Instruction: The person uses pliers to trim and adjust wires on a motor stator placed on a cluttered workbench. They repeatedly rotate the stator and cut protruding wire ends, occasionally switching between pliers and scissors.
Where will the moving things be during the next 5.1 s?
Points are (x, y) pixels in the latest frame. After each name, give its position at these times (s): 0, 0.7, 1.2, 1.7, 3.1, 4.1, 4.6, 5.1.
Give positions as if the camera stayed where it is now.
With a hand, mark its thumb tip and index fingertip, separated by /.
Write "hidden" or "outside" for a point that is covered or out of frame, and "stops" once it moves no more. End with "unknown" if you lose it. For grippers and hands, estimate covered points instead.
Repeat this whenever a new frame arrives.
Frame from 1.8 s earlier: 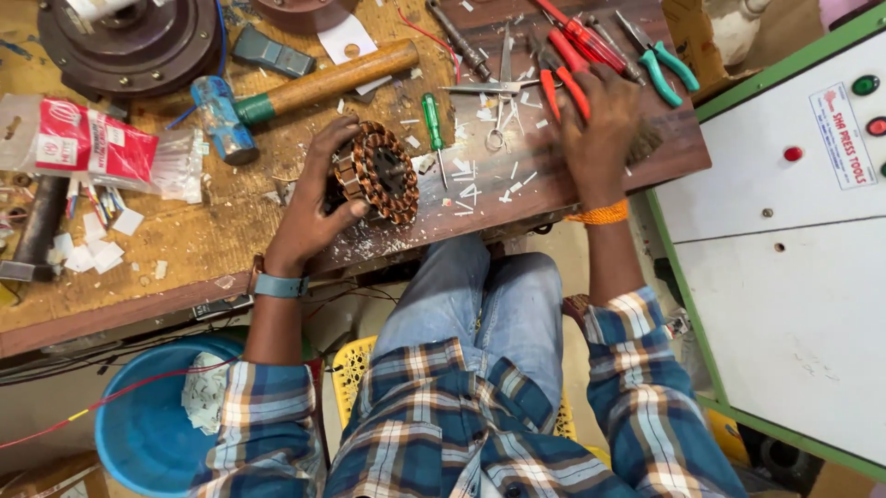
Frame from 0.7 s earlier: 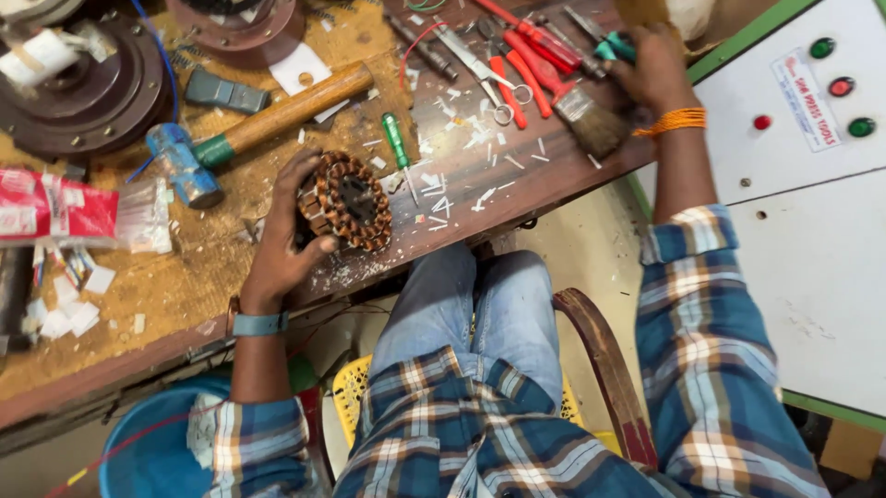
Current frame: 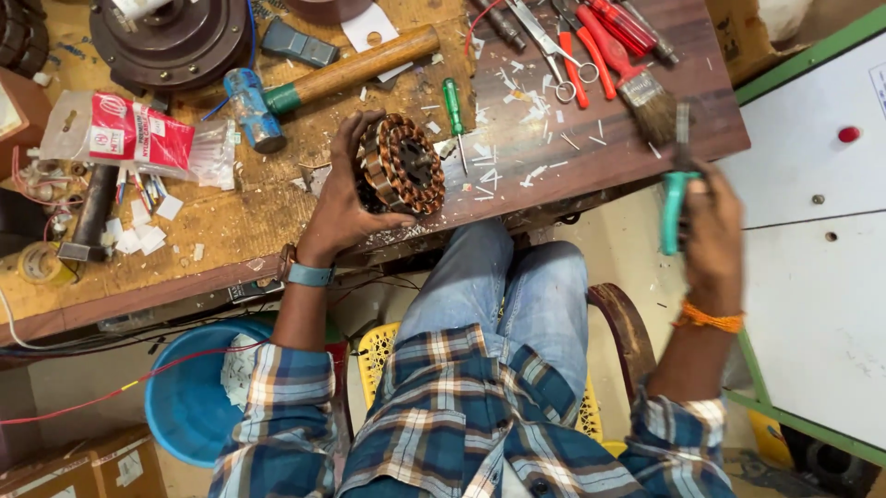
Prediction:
copper-wound motor stator: (400, 166) (407, 165) (411, 166) (416, 166) (412, 172) (402, 172) (414, 175) (424, 172)
teal-handled needle-nose pliers: (678, 187) (551, 129) (551, 129) (544, 136) (484, 267) (437, 268) (485, 269) (482, 271)
dark metal rod tool: (652, 36) (649, 30) (689, 12) (500, 45) stops
left hand: (418, 229)/(364, 114) (423, 227)/(385, 133) (430, 230)/(392, 138) (428, 221)/(388, 132) (434, 234)/(388, 138) (433, 227)/(373, 136) (437, 236)/(395, 150) (443, 232)/(407, 151)
right hand: (693, 177)/(683, 161) (662, 54)/(677, 27) (684, 52)/(688, 39) (558, 137)/(565, 102) (488, 273)/(491, 241) (434, 271)/(449, 235) (481, 281)/(476, 238) (479, 275)/(480, 237)

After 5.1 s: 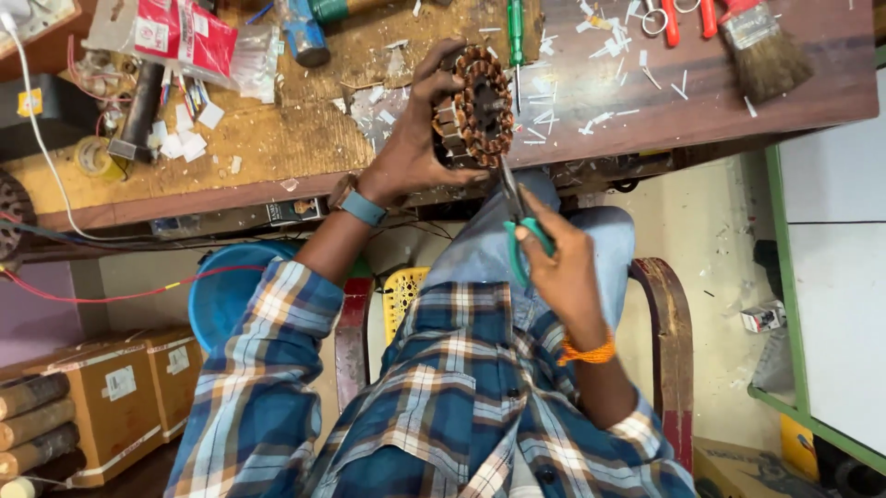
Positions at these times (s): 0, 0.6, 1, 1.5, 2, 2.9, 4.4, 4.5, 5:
copper-wound motor stator: (473, 108) (497, 126) (502, 104) (503, 110) (493, 79) (371, 48) (339, 212) (313, 210) (434, 55)
teal-handled needle-nose pliers: (521, 224) (500, 229) (506, 220) (497, 228) (514, 186) (595, 80) hidden (591, 21) (591, 21)
round tape-wrapped stand: hidden hidden hidden hidden hidden outside outside (514, 134) (456, 148)
left hand: (485, 178)/(458, 80) (485, 143)/(475, 59) (520, 93)/(465, 13) (519, 90)/(484, 14) (490, 56)/outside (302, 34)/outside (277, 175)/(315, 137) (246, 172)/(283, 127) (339, 26)/outside
right hand: (516, 229)/(524, 189) (488, 234)/(485, 238) (484, 226)/(486, 240) (491, 244)/(484, 253) (501, 201)/(513, 181) (592, 107)/(609, 58) outside (583, 90)/(584, 38) (513, 105)/(509, 68)

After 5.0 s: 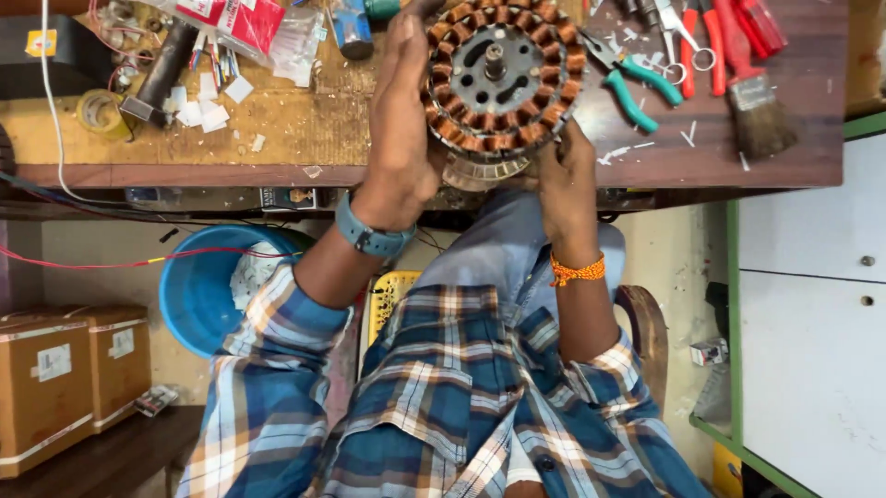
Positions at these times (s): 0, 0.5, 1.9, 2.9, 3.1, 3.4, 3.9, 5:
copper-wound motor stator: (501, 76) (485, 95) (460, 115) (461, 98) (461, 98) (461, 98) (469, 108) (472, 89)
red-handled wire cutters: (700, 41) (700, 41) (677, 38) (637, 126) (611, 141) (588, 150) (507, 213) (492, 186)
round tape-wrapped stand: (485, 163) (458, 159) stops
left hand: (404, 30)/outside (445, 45)/(440, 2) (457, 108)/(445, 55) (572, 177)/(606, 203) (557, 181)/(576, 227) (526, 174)/(538, 226) (475, 30)/(462, 10) outside
right hand: (544, 132)/(543, 96) (668, 120)/(657, 118) (673, 56)/(677, 29) (640, 129)/(615, 108) (615, 148)/(597, 121) (617, 176)/(596, 141) (552, 233)/(534, 209) (534, 213)/(519, 188)

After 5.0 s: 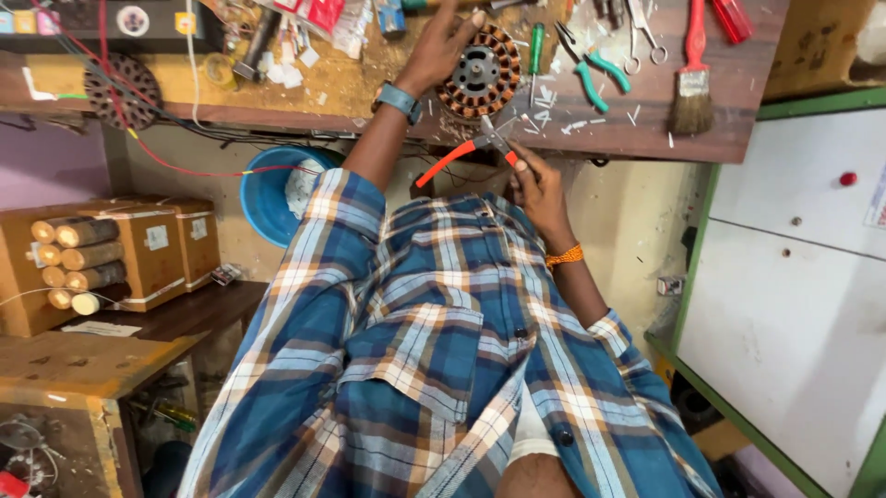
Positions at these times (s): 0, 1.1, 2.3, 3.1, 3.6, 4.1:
red-handled wire cutters: (483, 145) (473, 150) (492, 147) (486, 152) (538, 143) (545, 132)
left hand: outside (493, 7)/(489, 7) (476, 202)/(474, 198) (464, 6)/outside (476, 31)/outside (515, 127)/(535, 151)
right hand: (517, 163)/(510, 141) (499, 156)/(492, 155) (506, 143)/(470, 170) (460, 163)/(473, 167) (524, 153)/(517, 153) (568, 139)/(562, 120)

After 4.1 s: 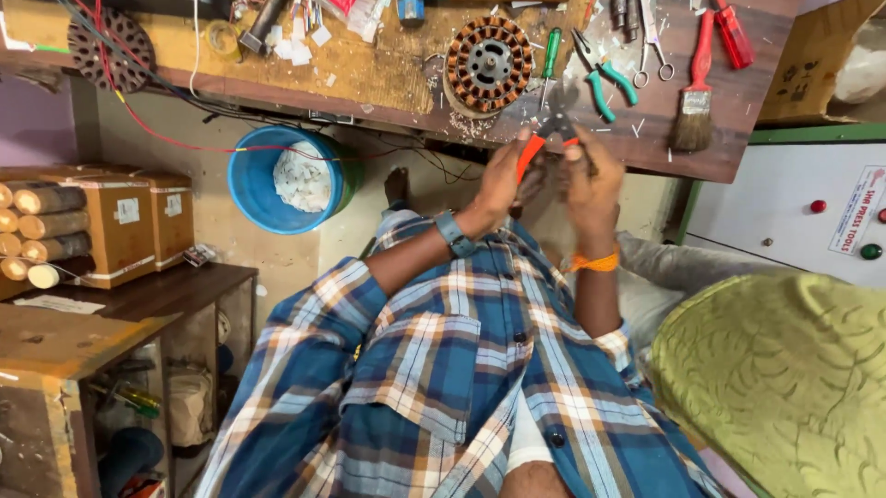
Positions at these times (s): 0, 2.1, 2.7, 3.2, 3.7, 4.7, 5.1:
red-handled wire cutters: (551, 138) (498, 146) (499, 156) (502, 152) (506, 149) (500, 156) (499, 163)
left hand: (521, 131)/(537, 156) (537, 26)/outside (525, 20)/outside unknown
right hand: (575, 148)/(569, 128) (519, 142)/(512, 159) (511, 151)/(505, 145) (517, 156)/(512, 148) (522, 154)/(514, 144) (503, 151)/(473, 164) (484, 160)/(482, 170)

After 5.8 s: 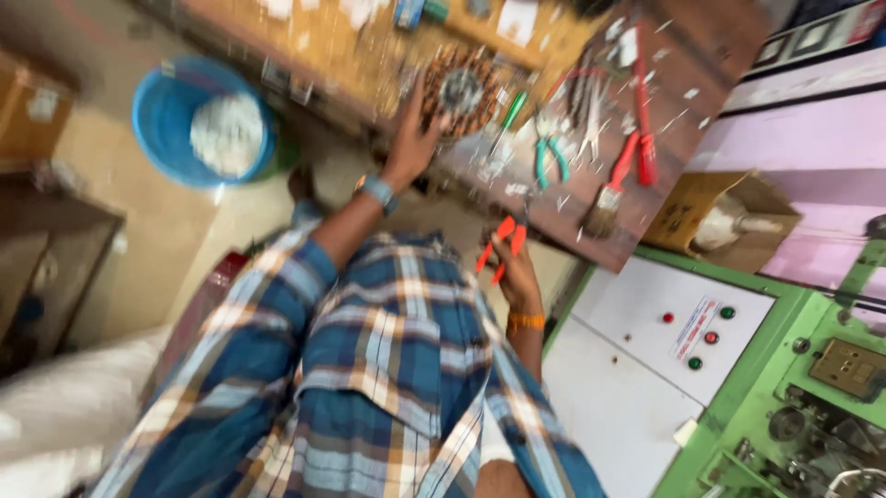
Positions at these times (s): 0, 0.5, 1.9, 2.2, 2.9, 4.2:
red-handled wire cutters: (508, 238) (522, 239) (523, 225) (512, 222) (536, 190) (443, 167)
right hand: (493, 233)/(493, 225) (522, 230)/(503, 228) (513, 218)/(508, 226) (501, 218)/(488, 218) (560, 199)/(532, 193) (463, 190)/(463, 174)

